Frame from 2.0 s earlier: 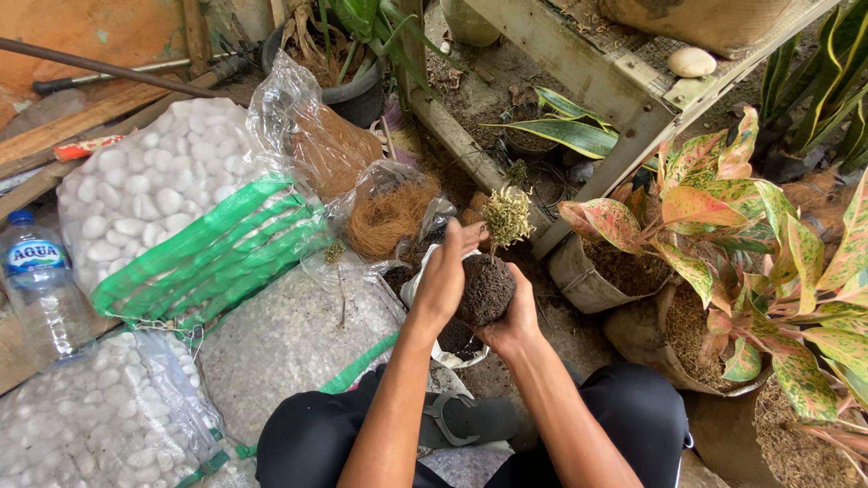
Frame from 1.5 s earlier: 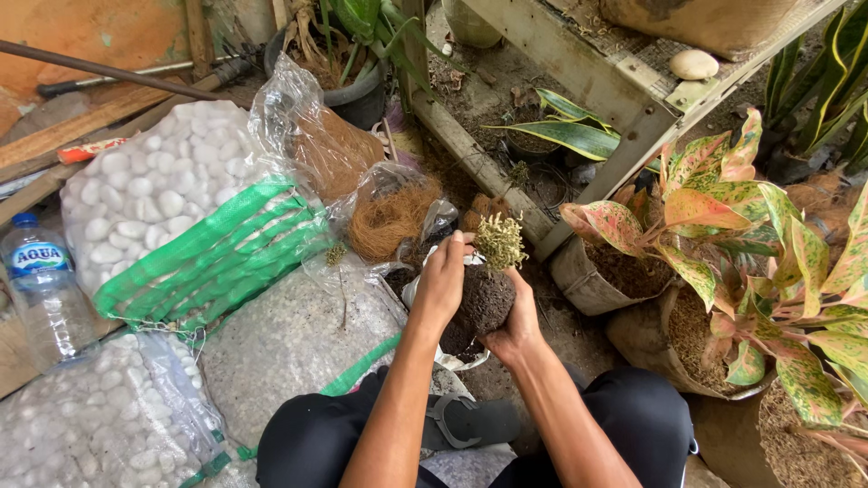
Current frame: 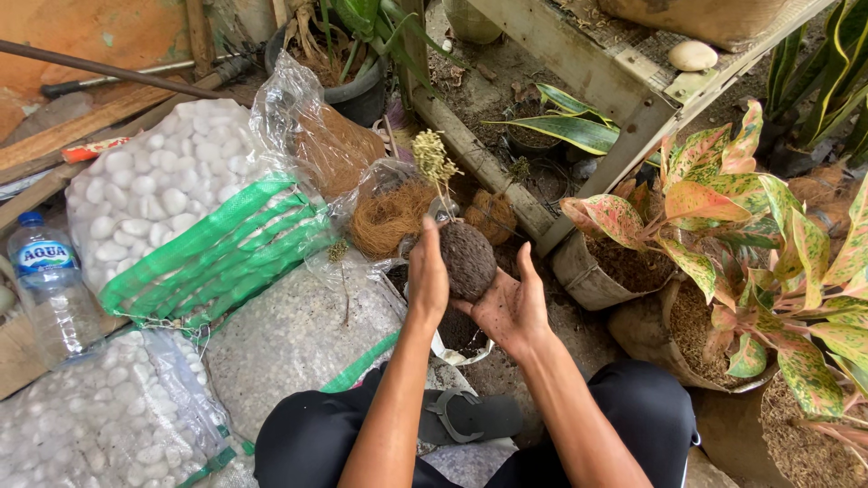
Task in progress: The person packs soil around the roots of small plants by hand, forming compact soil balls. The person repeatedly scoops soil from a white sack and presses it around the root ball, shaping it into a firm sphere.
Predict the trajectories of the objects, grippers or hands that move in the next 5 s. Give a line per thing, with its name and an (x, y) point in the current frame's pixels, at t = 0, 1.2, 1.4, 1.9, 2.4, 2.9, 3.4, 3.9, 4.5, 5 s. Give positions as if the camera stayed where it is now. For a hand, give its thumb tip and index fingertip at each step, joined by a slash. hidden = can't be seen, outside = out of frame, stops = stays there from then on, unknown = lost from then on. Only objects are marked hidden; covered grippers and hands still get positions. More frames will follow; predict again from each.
soil ball with small plant: (465, 262) (476, 281) (484, 277) (487, 279) (478, 274) (459, 271) (476, 275) stops
left hand: (425, 224)/(448, 225) (430, 233)/(445, 238) (420, 229)/(444, 228) (470, 247)/(480, 219) (434, 242)/(458, 230) (414, 244)/(440, 239) (430, 260)/(459, 234) (467, 293)/(457, 292) (483, 313)/(469, 296) (444, 293)/(453, 305)
right hand: (530, 244)/(462, 244) (516, 240)/(476, 244) (516, 243)/(480, 243) (504, 245)/(475, 247) (519, 238)/(475, 232) (524, 237)/(479, 226) (513, 243)/(472, 242) (514, 245)/(477, 244) stops

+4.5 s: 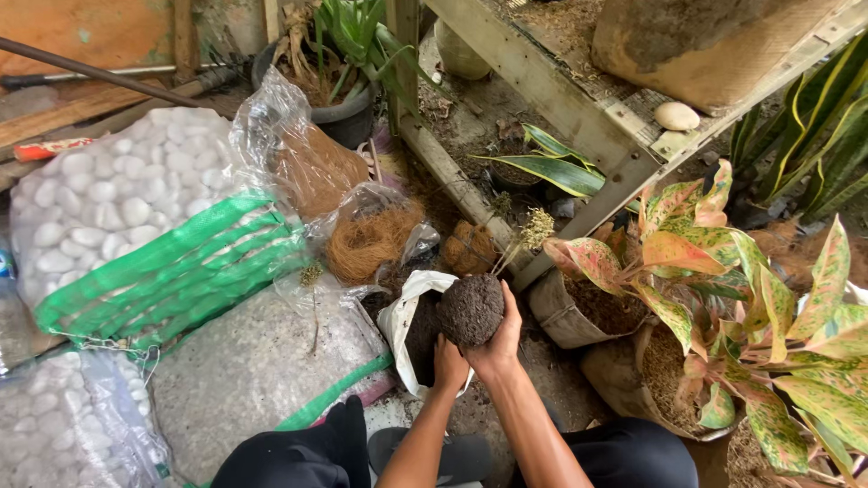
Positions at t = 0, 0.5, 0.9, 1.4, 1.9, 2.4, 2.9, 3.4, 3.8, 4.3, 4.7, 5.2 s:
soil ball with small plant: (471, 310) (474, 310) (477, 312) (474, 313) (477, 314) (475, 317) (473, 320) (476, 319) (483, 320) (484, 320) (486, 322) (479, 325)
handful of dark soil: hidden (439, 349) (436, 348) (439, 354) (433, 348) (433, 347) (435, 346) (428, 335) (432, 328) (436, 333) (431, 321) (433, 297)
left hand: (471, 342)/(457, 323) (432, 319)/(440, 332) (431, 324)/(434, 333) (438, 321)/(439, 340) (437, 328)/(439, 316) (428, 324)/(431, 335) (433, 326)/(441, 329) (419, 317)/(433, 311) (423, 310)/(442, 300) (445, 326)/(447, 308) (418, 298)/(440, 288) (416, 270)/(446, 261)
right hand: (504, 282)/(470, 278) (505, 283)/(475, 279) (508, 288)/(477, 283) (507, 287)/(479, 283) (509, 288)/(478, 284) (506, 291)/(480, 288) (505, 298)/(477, 293) (507, 294)/(480, 290) (514, 296)/(487, 290) (516, 295)/(488, 288) (516, 296)/(488, 290) (513, 297)/(481, 293)

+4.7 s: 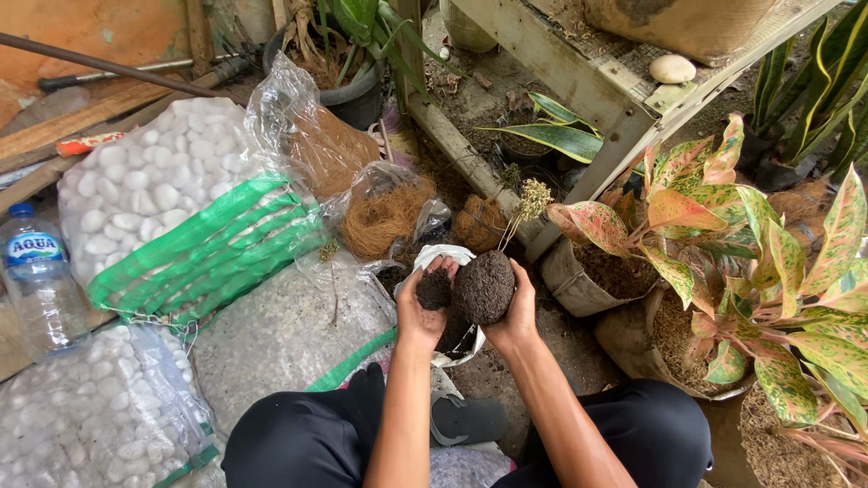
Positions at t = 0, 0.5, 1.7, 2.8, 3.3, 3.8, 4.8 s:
soil ball with small plant: (484, 287) (478, 291) (460, 277) (461, 288) stops
handful of dark soil: (433, 290) (429, 263) hidden hidden hidden hidden hidden
left hand: (420, 268)/(441, 259) (412, 237)/(441, 229) (456, 263)/(447, 248) (466, 245)/(444, 218) (460, 238)/(421, 229) (465, 248)/(450, 243) (474, 249)/(457, 239)
right hand: (513, 261)/(486, 257) (510, 262)/(479, 260) (481, 267)/(459, 262) (484, 267)/(458, 262) (481, 270)/(453, 265) (486, 272)/(464, 267) (481, 267)/(462, 273)

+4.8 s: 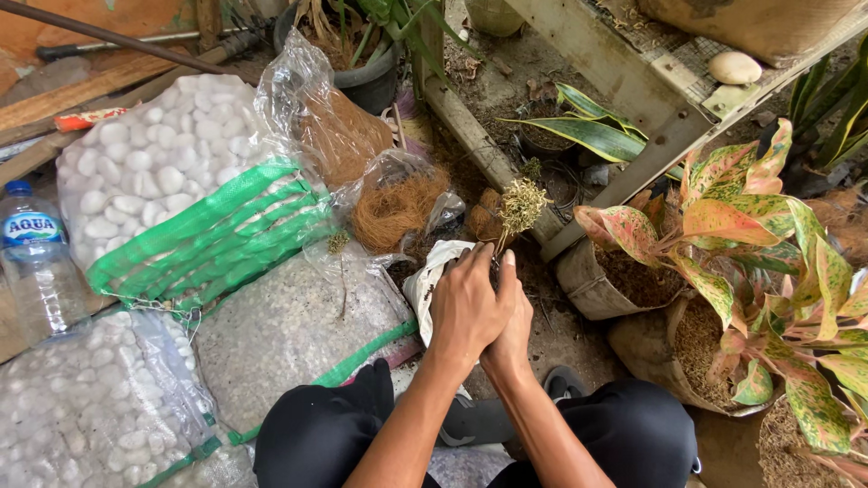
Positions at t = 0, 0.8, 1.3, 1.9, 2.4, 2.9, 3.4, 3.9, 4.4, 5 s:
soil ball with small plant: (486, 297) (495, 294) (502, 297) (509, 296) (511, 296) (496, 295) (501, 298) (495, 299) (490, 301) (482, 304)
left hand: (508, 256)/(486, 243) (518, 295)/(502, 234) (549, 337)/(540, 282) (535, 307)/(544, 287) (541, 308)/(543, 245) (511, 251)/(487, 230) (476, 232)/(486, 216) (491, 235)/(499, 247) (476, 224)/(483, 232) (470, 230)/(485, 239)
right hand: (508, 273)/(486, 277) (524, 265)/(492, 264) (537, 278)/(511, 256) (532, 264)/(515, 275) (549, 269)/(518, 264) (523, 272)/(494, 267) (529, 266)/(503, 266) (518, 269)/(494, 269) (515, 271)/(491, 274) (513, 266)/(490, 266)

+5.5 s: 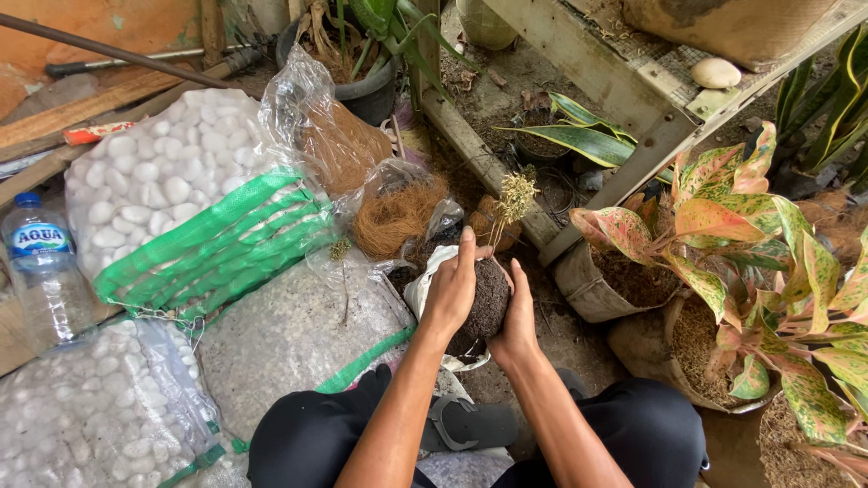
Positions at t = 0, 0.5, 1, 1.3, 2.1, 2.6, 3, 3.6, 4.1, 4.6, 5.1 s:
left hand: (462, 235)/(485, 251) (460, 238)/(478, 273) (460, 241)/(467, 291) (457, 238)/(477, 279) (464, 246)/(485, 247) (502, 257)/(486, 267) (482, 271)/(477, 301) (491, 271)/(483, 275) (489, 251)/(458, 241) (483, 252)/(459, 256) (483, 248)/(472, 258)
right hand: (515, 266)/(478, 265) (519, 262)/(487, 258) (519, 260)/(487, 255) (517, 254)/(479, 250) (499, 266)/(471, 261) (494, 264)/(467, 262) (502, 268)/(477, 266) (496, 266)/(469, 265) stops

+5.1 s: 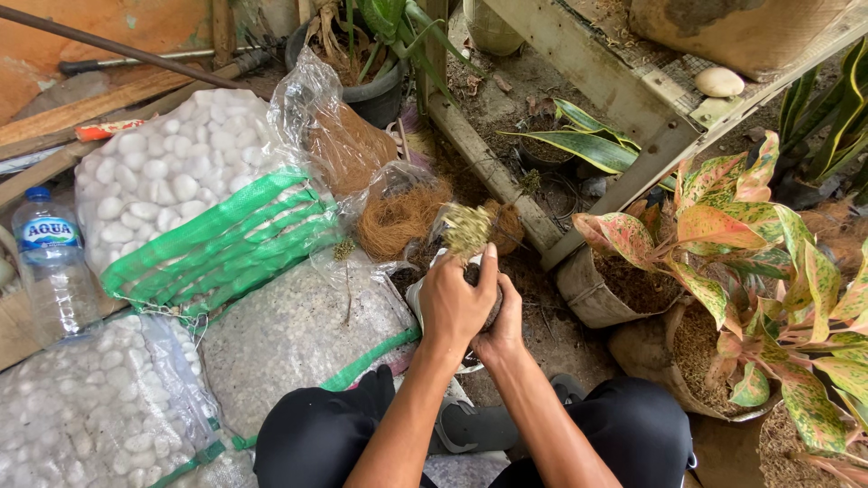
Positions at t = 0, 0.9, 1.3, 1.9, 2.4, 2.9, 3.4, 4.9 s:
left hand: (488, 250)/(478, 260) (449, 269)/(480, 249) (449, 259)/(483, 266) (460, 243)/(469, 249) (448, 287)/(448, 288) (493, 337)/(480, 311) (453, 303)/(467, 306) (470, 313)/(475, 315)
right hand: (497, 272)/(471, 271) (503, 275)/(477, 272) (502, 276)/(471, 276) (512, 260)/(474, 266) (514, 261)/(483, 264) stops

